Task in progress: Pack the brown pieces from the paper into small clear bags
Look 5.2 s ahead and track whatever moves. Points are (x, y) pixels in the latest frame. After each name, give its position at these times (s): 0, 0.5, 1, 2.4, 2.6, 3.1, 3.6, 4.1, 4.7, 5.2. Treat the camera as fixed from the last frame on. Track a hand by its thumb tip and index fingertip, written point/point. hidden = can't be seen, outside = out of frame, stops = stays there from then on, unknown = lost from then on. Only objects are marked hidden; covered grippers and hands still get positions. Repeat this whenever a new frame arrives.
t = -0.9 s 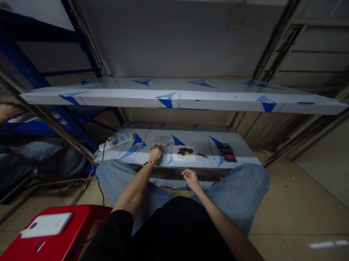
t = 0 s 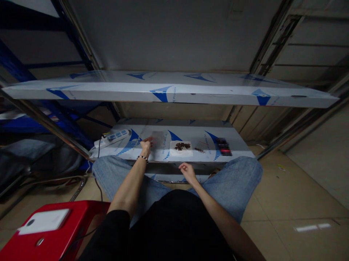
small clear plastic bag: (152, 142) (148, 142) (143, 142) (181, 162) (181, 162) (179, 163) (178, 164) (179, 168) (179, 164) (179, 160)
right hand: (182, 170)/(180, 169) (181, 170)/(179, 169) (182, 170)/(179, 170) (184, 158)/(187, 158) (185, 158)/(187, 159) (182, 165)/(180, 165) (181, 166)/(176, 165) (181, 173)/(175, 174) (179, 179)/(179, 180) (185, 160)/(179, 158)

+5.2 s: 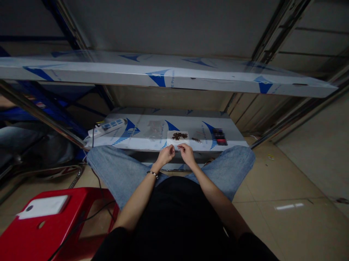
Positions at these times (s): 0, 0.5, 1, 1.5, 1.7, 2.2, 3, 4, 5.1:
small brown piece: hidden hidden (179, 138) (179, 149) (176, 149) hidden hidden hidden hidden
small brown piece: hidden hidden hidden hidden hidden hidden (180, 137) (178, 149) hidden
right hand: (182, 150)/(176, 147) (179, 139)/(178, 138) (180, 139)/(180, 139) (180, 149)/(179, 149) (178, 149)/(177, 150) (176, 151)/(176, 153) (182, 138)/(180, 138) (180, 149)/(180, 151) (179, 140)/(179, 139)

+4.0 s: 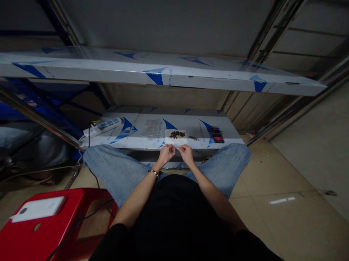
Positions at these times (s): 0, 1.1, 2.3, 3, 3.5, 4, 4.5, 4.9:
small brown piece: hidden (176, 137) (174, 148) hidden hidden hidden hidden hidden
left hand: (174, 152)/(175, 151) (171, 152)/(174, 151) (178, 153)/(177, 152) (175, 147)/(175, 147) (171, 145)/(172, 144) (174, 147)/(175, 146) stops
right hand: (178, 148)/(177, 150) (177, 138)/(177, 138) (173, 148)/(174, 149) (181, 141)/(179, 142) (174, 137)/(175, 137) (176, 139)/(175, 140) stops

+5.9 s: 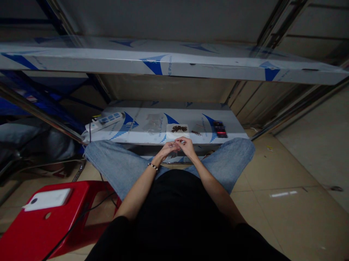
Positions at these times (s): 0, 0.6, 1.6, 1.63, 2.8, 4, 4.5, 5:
small clear plastic bag: (173, 151) (174, 151) (177, 148) (177, 148) (175, 146) (180, 146) (178, 144) (177, 145)
left hand: (180, 148)/(180, 147) (180, 146)/(179, 146) (178, 145)/(178, 143) (178, 144)/(177, 143) (177, 148)/(178, 147) (182, 149)/(182, 147) (176, 139)/(176, 143) (174, 139)/(175, 142)
right hand: (176, 142)/(175, 141) (177, 140)/(176, 141) (182, 139)/(179, 137) (182, 140)/(179, 137) (178, 138)/(178, 139) (183, 137)/(183, 138) (180, 139)/(181, 141) (180, 140)/(180, 141)

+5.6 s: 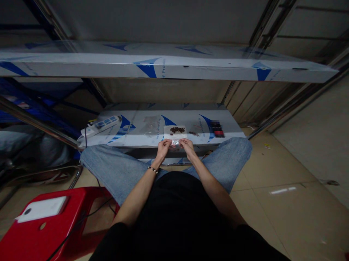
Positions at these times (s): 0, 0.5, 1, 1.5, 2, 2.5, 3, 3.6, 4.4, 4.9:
left hand: (173, 141)/(173, 143) (173, 142)/(173, 144) (175, 143)/(174, 145) (174, 143)/(174, 144) (173, 141)/(173, 143) (173, 142)/(173, 144) (176, 143)/(176, 147) (174, 143)/(175, 148) (175, 142)/(175, 147) (173, 142)/(175, 150)

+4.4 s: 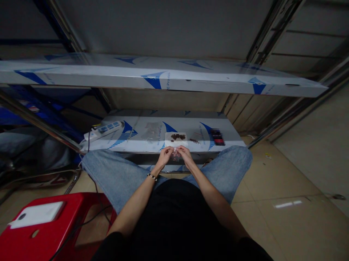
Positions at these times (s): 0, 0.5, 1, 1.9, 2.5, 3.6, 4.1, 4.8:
small clear plastic bag: (176, 154) (177, 154) (174, 152) (194, 139) (197, 137) stops
small clear plastic bag: hidden hidden hidden hidden (149, 138) (174, 154) (172, 158) (173, 159)
left hand: (175, 149)/(176, 153) (174, 148)/(176, 157) (173, 148)/(173, 153) (159, 144)/(161, 143) (151, 143)/(151, 136) (174, 157)/(176, 155) (172, 160)/(176, 158) (172, 161)/(176, 160)
right hand: (176, 149)/(177, 151) (178, 150)/(178, 151) (176, 150)/(177, 145) (194, 144)/(199, 137) (182, 151)/(181, 145) (175, 154)/(173, 153) (174, 163)/(168, 163) (175, 163)/(169, 164)

